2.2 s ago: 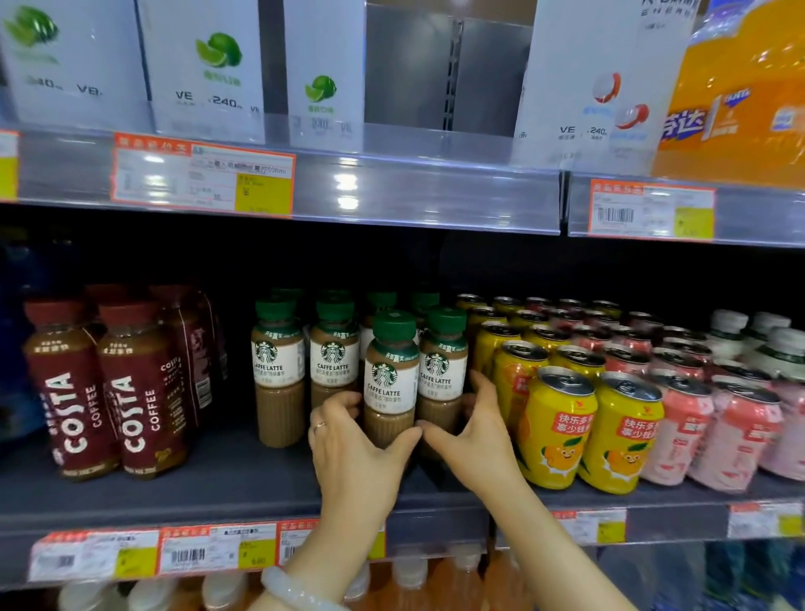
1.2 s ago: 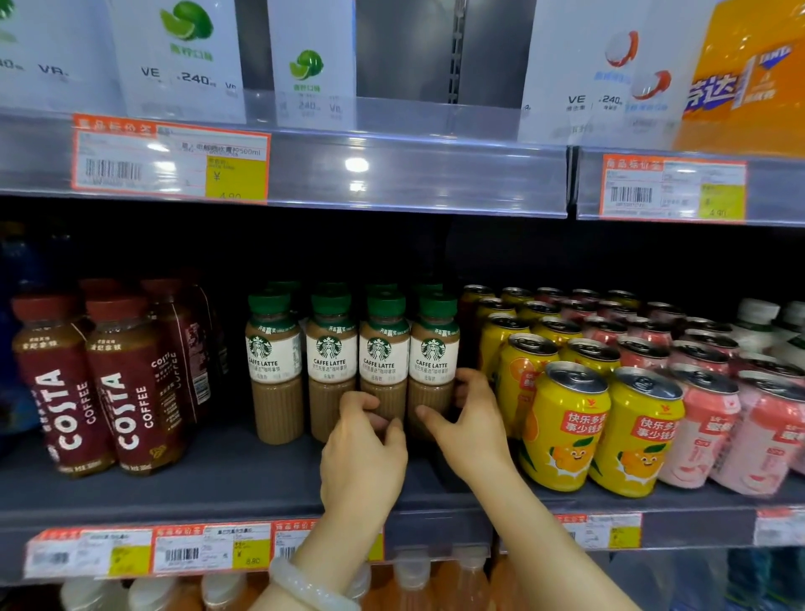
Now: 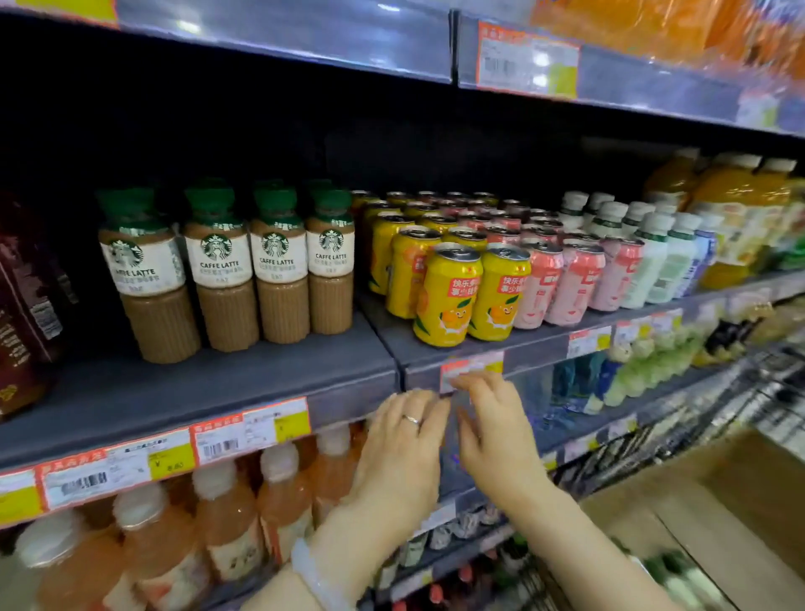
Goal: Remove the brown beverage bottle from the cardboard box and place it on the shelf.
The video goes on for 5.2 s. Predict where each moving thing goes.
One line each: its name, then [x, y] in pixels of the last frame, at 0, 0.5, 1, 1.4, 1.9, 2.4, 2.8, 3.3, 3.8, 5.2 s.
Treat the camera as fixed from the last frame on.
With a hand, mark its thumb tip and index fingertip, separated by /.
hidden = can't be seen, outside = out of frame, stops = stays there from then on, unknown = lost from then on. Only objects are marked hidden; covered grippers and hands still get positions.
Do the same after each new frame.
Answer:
white-label Starbucks caffe latte bottle: hidden outside outside outside outside outside outside outside outside [149, 303]
white-label Starbucks caffe latte bottle: hidden [645, 588] [645, 588] [645, 588] [645, 588] [640, 581] [631, 589] [674, 593] [658, 603] [248, 286]
left hand: [437, 456]/[443, 403] outside/[582, 563] outside outside outside outside outside outside/[642, 598] outside/[615, 609] [207, 326]/[143, 256]
right hand: [464, 405]/[447, 383] outside/[590, 575] outside outside outside [654, 608]/[645, 580] [644, 603]/[635, 577] outside/[666, 599] outside/[616, 591] [208, 334]/[248, 257]

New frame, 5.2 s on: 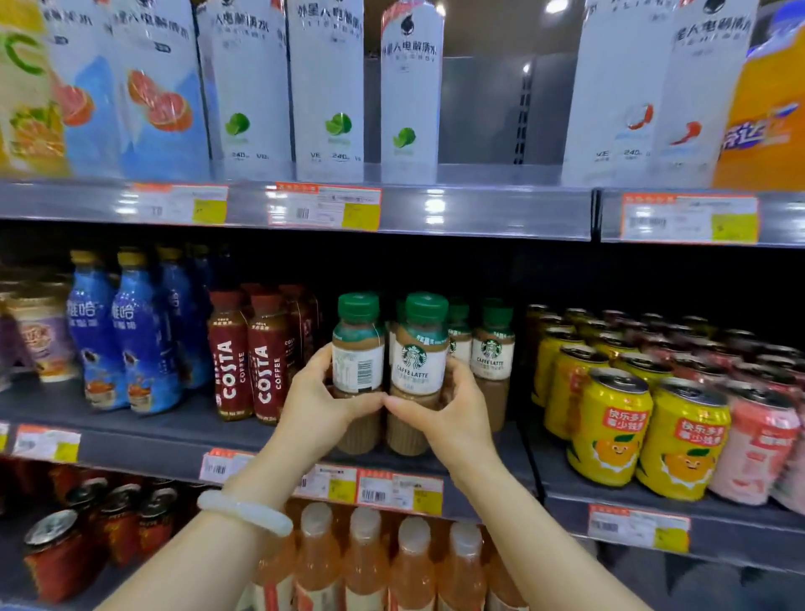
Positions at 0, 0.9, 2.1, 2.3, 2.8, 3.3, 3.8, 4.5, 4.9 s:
white-label Starbucks caffe latte bottle: [418, 374] [404, 383] [402, 378] stops
left hand: [386, 396]/[364, 343] [353, 418]/[342, 367] [368, 413]/[344, 380] [354, 419]/[341, 381] [355, 417]/[340, 378] [353, 423]/[329, 370] outside/[474, 560] unknown
right hand: [384, 402]/[422, 353] [374, 416]/[419, 367] [381, 413]/[418, 367] [381, 414]/[416, 373] [382, 411]/[415, 375] [380, 416]/[417, 373] outside/[491, 596] unknown

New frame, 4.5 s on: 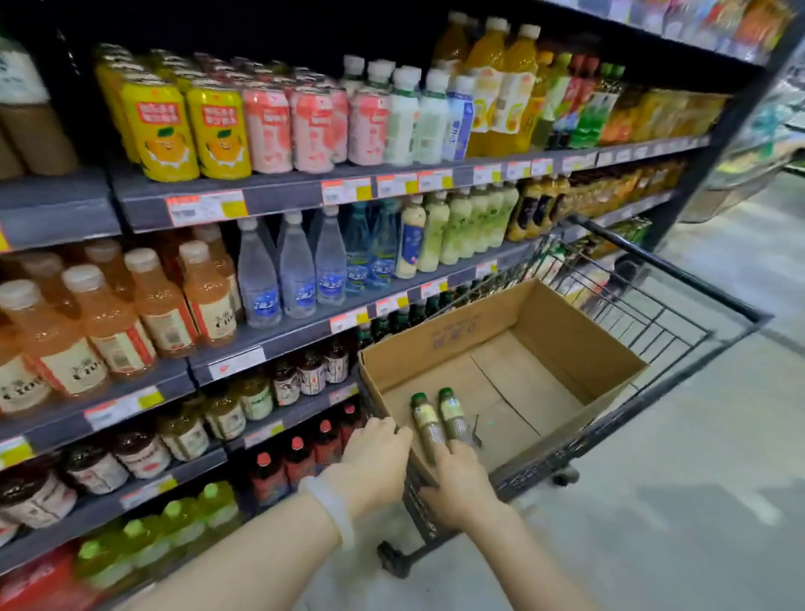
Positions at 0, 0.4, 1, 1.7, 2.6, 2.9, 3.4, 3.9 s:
yellow-label Starbucks cheese latte bottle: [429, 427] [429, 427] [429, 427] [429, 424] [401, 331] [268, 326] outside outside
yellow-label Starbucks cheese latte bottle: [455, 421] [455, 421] [455, 421] [450, 426] [426, 332] [316, 311] [29, 336] [6, 112]
left hand: [399, 465]/[402, 432] [432, 419]/[438, 400] [434, 412]/[428, 408] [442, 428]/[415, 429] [423, 344]/[401, 329] [302, 343]/[259, 319] outside outside
right hand: [420, 479]/[432, 446] [457, 437]/[466, 417] [464, 416]/[467, 400] [446, 433]/[453, 429] [424, 354]/[422, 331] [313, 350]/[311, 304] [8, 395]/[9, 318] outside

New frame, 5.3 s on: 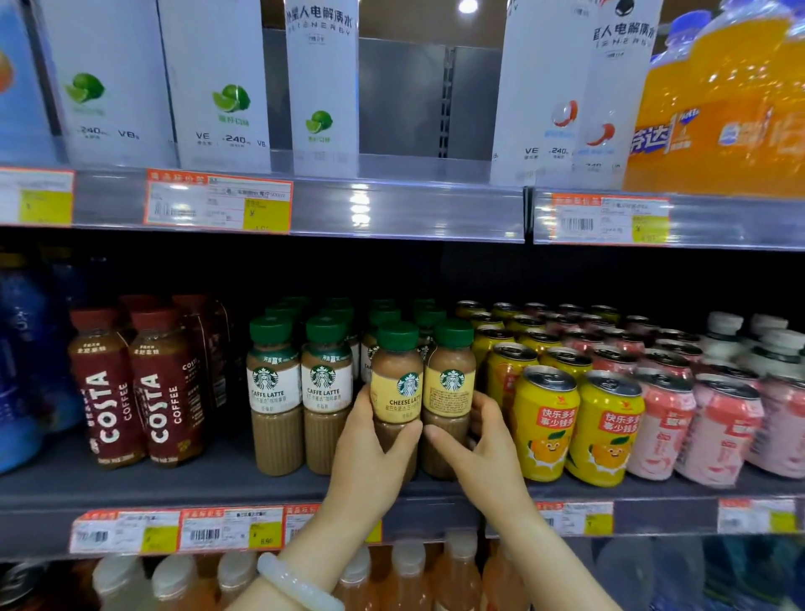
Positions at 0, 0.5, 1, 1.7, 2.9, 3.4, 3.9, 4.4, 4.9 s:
left hand: [418, 420]/[398, 377] [409, 456]/[371, 418] [404, 460]/[378, 430] [406, 453]/[373, 427] [408, 467]/[378, 433] [408, 466]/[379, 432] [407, 465]/[379, 432] [405, 471]/[380, 436] [337, 440]/[243, 393]
right hand: [426, 429]/[455, 385] [426, 439]/[460, 394] [425, 442]/[452, 393] [413, 446]/[460, 385] [424, 455]/[460, 383] [418, 450]/[447, 383] stops

